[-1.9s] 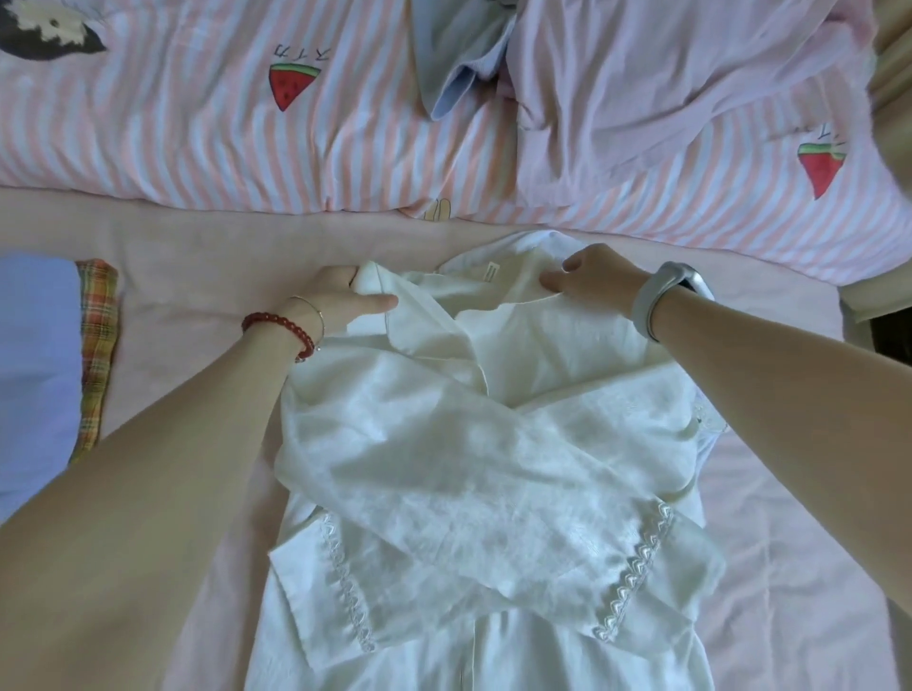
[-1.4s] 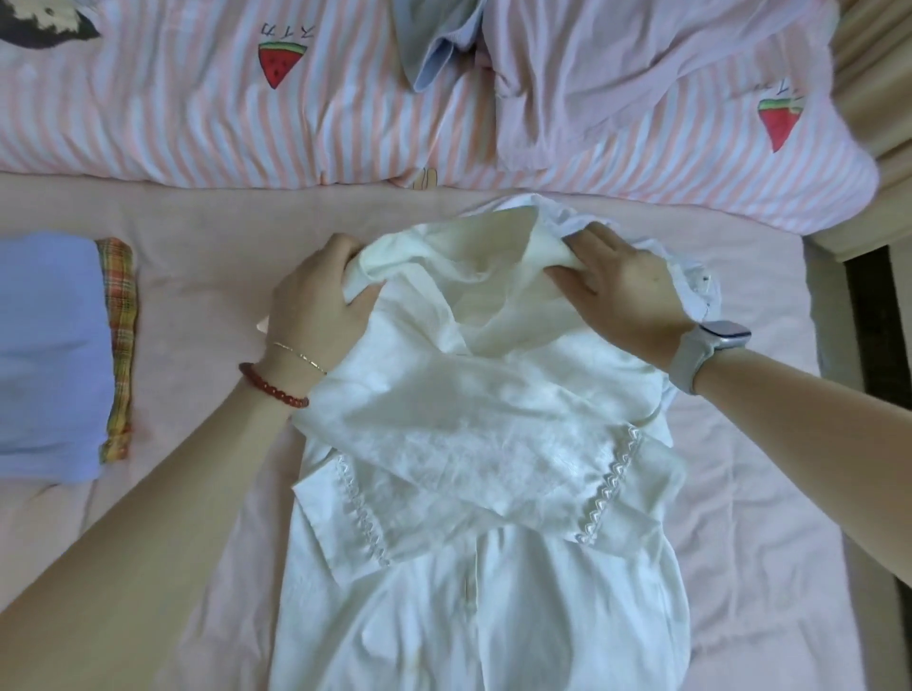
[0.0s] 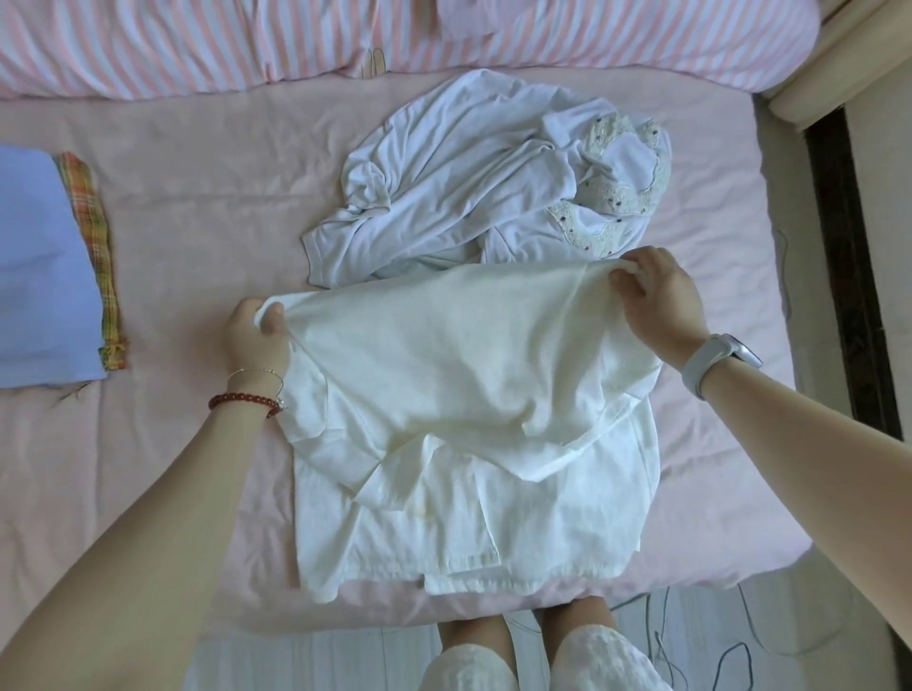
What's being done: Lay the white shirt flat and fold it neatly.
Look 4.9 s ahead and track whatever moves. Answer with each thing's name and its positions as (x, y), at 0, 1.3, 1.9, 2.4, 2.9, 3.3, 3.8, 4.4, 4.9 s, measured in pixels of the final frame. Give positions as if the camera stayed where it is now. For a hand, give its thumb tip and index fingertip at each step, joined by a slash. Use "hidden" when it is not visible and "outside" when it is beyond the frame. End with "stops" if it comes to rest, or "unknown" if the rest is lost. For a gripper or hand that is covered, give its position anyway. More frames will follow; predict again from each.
white collared shirt: (467, 406) (446, 385) (453, 434) (456, 422) (451, 421) (453, 429) (458, 425) (358, 439) (340, 436)
left hand: (272, 306)/(271, 306) (255, 322)/(244, 301) (303, 461)/(300, 453) (331, 383)/(315, 344) (486, 430)/(484, 377) (554, 462)/(553, 399) (543, 443)/(553, 395) (292, 444)/(309, 431) (318, 436)/(297, 433)
right hand: (621, 271)/(621, 265) (628, 310)/(626, 294) (585, 475)/(601, 469) (595, 395)/(601, 355) (623, 386)/(630, 380) (609, 412)/(612, 397) (584, 435)/(617, 399) (422, 446)/(422, 417) (401, 461)/(397, 417)

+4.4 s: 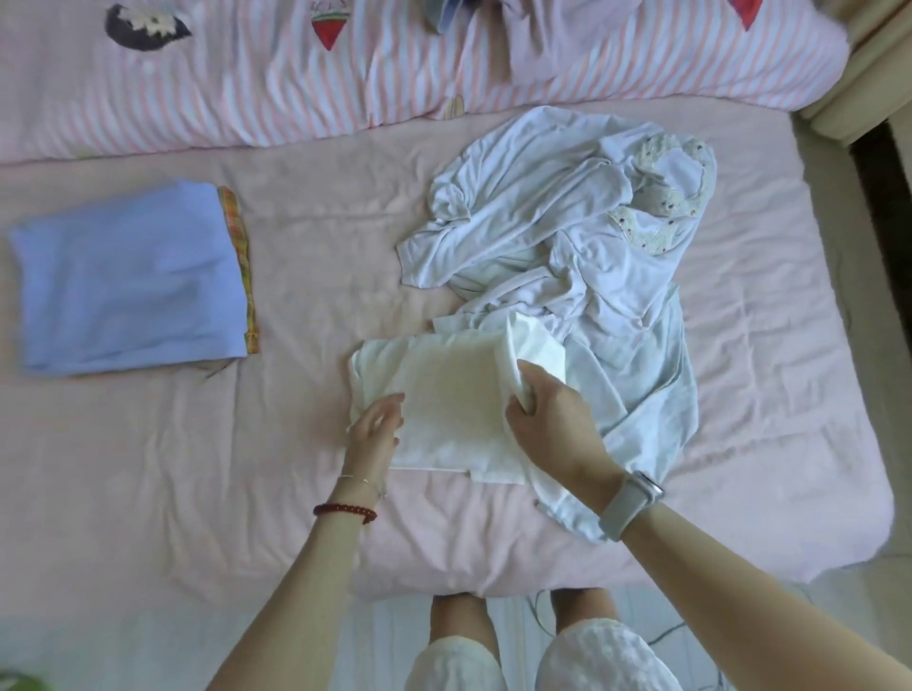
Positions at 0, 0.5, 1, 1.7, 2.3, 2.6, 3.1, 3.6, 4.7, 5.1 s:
white collared shirt: (456, 399) (439, 404) (426, 409) (435, 412) (432, 407) (435, 408) (441, 425) (416, 427) stops
left hand: (399, 405)/(411, 397) (417, 403)/(398, 402) (364, 412)/(358, 382) (480, 330)/(472, 327) (384, 411)/(367, 370) (376, 388)/(362, 398) (360, 392)/(366, 393) (314, 439)/(319, 441) (322, 487)/(323, 459) (320, 498)/(322, 493)
right hand: (515, 399)/(512, 378) (489, 422)/(483, 386) (462, 411)/(461, 368) (492, 502)/(487, 451) (493, 408)/(504, 365) (500, 337)/(508, 348) (489, 407)/(500, 399) (468, 413)/(484, 396) (470, 426)/(498, 401) (468, 426)/(493, 401)

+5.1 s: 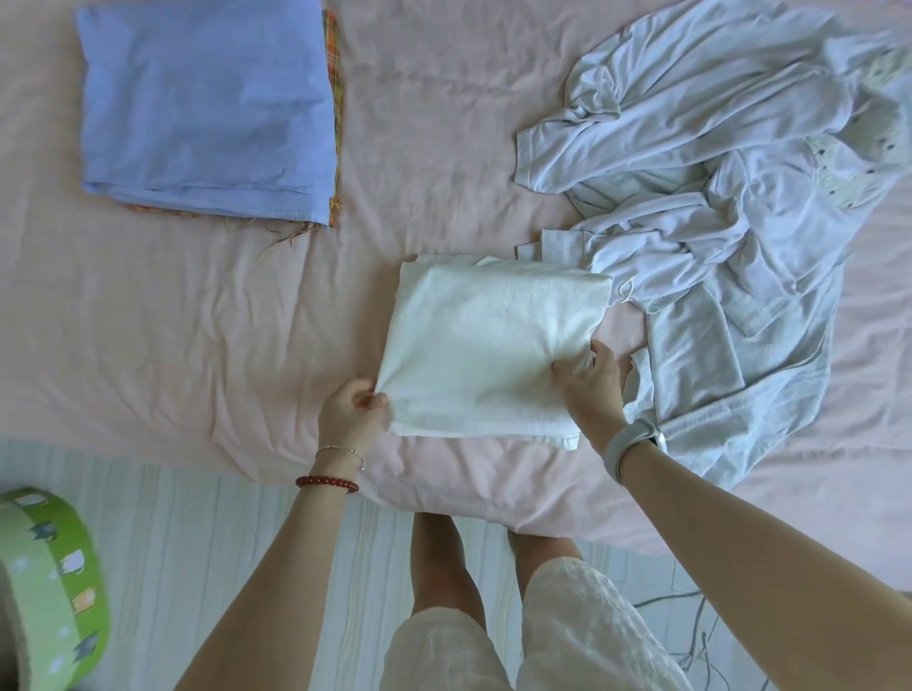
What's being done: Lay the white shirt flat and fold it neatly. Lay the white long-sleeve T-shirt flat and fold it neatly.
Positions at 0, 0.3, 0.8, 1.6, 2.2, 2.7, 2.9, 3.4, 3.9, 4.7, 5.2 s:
white collared shirt: (492, 349) (498, 347) (484, 350) (178, 93) (199, 101) stops
white long-sleeve T-shirt: (724, 150) (724, 150) (724, 150) (724, 150) (724, 150) (724, 150) (724, 150) (696, 159) (701, 198) (640, 269) (598, 292)
left hand: (381, 399)/(386, 394) (428, 321)/(414, 321) (421, 290)/(413, 282) (96, 33)/outside (182, 67)/(169, 19) (434, 230)/(443, 183) (598, 216)/(607, 170) (787, 126)/(772, 126) (688, 238)/(616, 266) (719, 274)/(702, 275) (558, 308)/(559, 293)
right hand: (554, 360)/(582, 341) (569, 335)/(591, 332) (559, 332)/(583, 352) (241, 71)/(246, 11) (233, 81)/(234, 33) (559, 312)/(573, 282) (723, 310)/(742, 281) (893, 228)/outside (776, 289)/(760, 266) (807, 349)/(802, 341) (733, 349)/(724, 337)

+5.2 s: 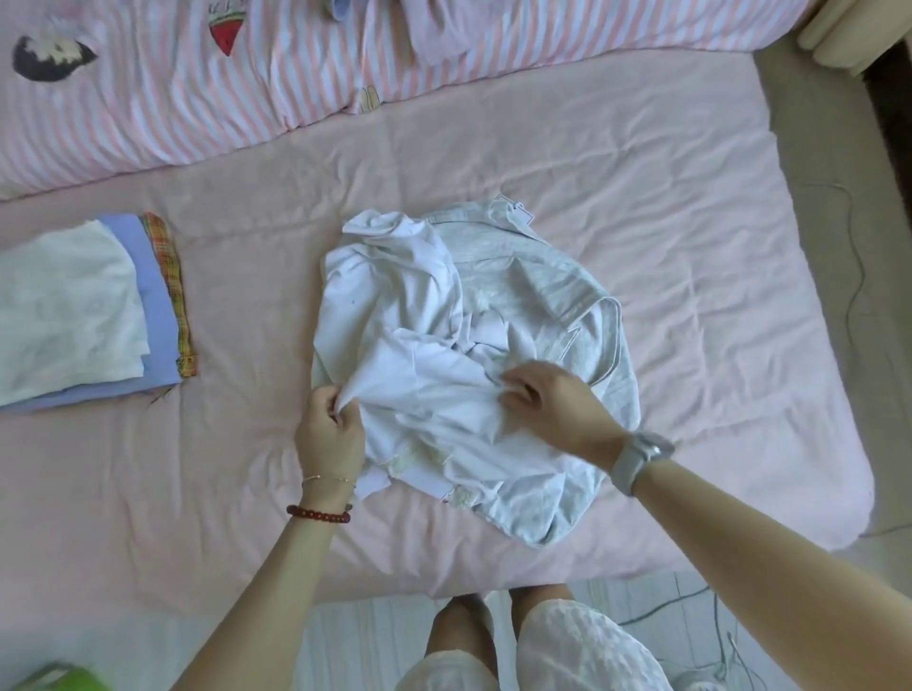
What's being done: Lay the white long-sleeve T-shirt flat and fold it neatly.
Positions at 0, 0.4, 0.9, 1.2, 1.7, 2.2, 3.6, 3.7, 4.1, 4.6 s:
white long-sleeve T-shirt: (420, 363) (430, 372) (389, 405) (407, 395) (419, 419) (399, 456) hidden hidden hidden hidden
left hand: (350, 405)/(348, 392) (466, 425)/(457, 427) (227, 497)/(226, 486) (405, 486)/(383, 425) (281, 550)/(291, 531) (336, 556)/(325, 511) unknown
right hand: (508, 394)/(506, 383) (535, 437)/(542, 389) (498, 448)/(493, 420) (459, 528)/(462, 511) (490, 595)/(487, 570) (505, 559)/(491, 555) unknown

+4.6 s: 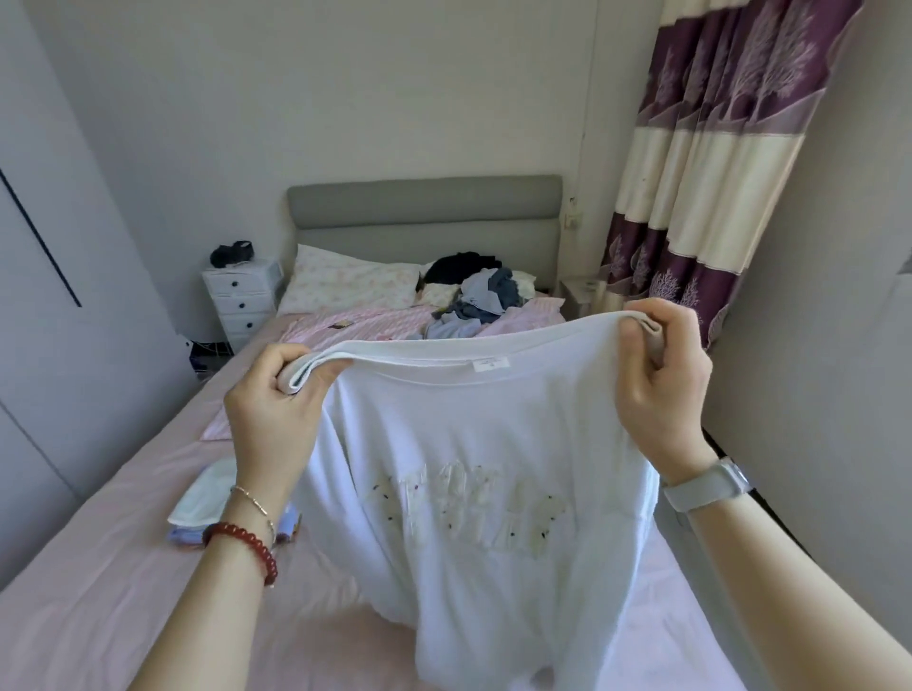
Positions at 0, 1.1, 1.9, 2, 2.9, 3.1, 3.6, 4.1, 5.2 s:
white long-sleeve T-shirt: (477, 513) (438, 526) (465, 497) (464, 490) (496, 465) (494, 478) (510, 469) (463, 507) (440, 543)
left hand: (342, 356)/(315, 364) (433, 472)/(428, 457) (520, 478)/(518, 465) (532, 466)/(532, 455) (548, 431)/(545, 432) (569, 464)/(567, 446) (581, 475)/(581, 475) (397, 438)/(417, 452) (357, 575)/(351, 587)
right hand: (634, 317)/(625, 306) (505, 473)/(512, 465) (620, 480)/(618, 481) (630, 458)/(628, 461) (674, 481)/(672, 479) (680, 503)/(682, 502) (669, 471)/(661, 478) (464, 458)/(464, 463) (536, 566)/(540, 563)

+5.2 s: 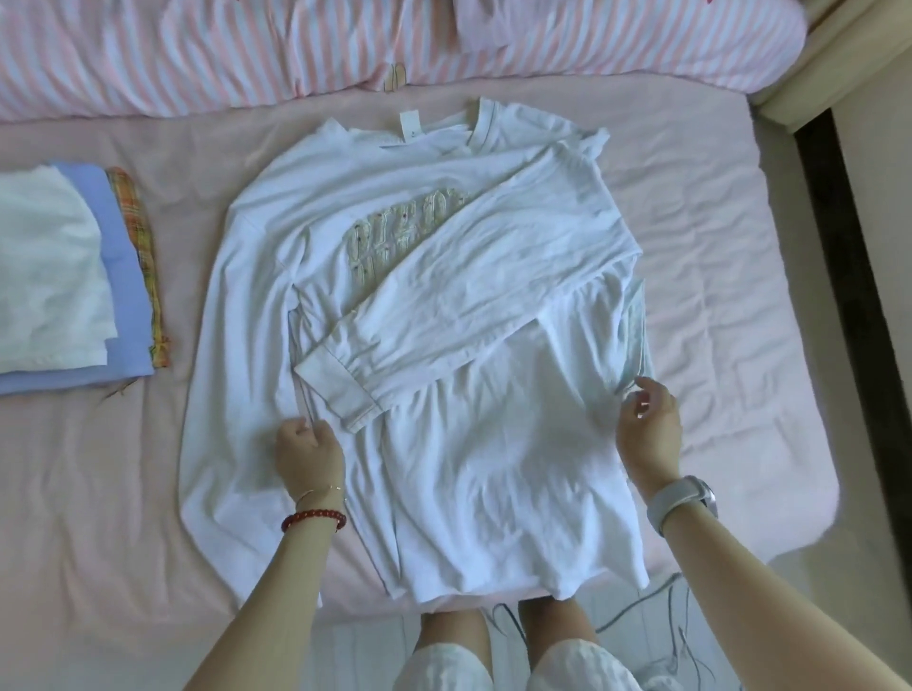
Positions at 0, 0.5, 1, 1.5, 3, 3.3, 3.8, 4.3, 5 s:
white long-sleeve T-shirt: (456, 356) (468, 375) (481, 398) (468, 385) (480, 353) (487, 360) (472, 370) (473, 360) (473, 360)
left hand: (316, 424)/(311, 432) (341, 551)/(359, 555) (320, 633)/(290, 605) (412, 588)/(403, 559) (181, 406)/(199, 367) (308, 334)/(315, 338) (334, 233)/(314, 233) (376, 258)/(383, 209) (320, 179)/(281, 149)
right hand: (634, 396)/(632, 380) (618, 494)/(634, 513) (715, 534)/(710, 486) (584, 550)/(582, 502) (291, 492)/(280, 497) (368, 428)/(369, 428) (555, 417)/(541, 411) (605, 366)/(604, 340) (554, 144)/(563, 106)

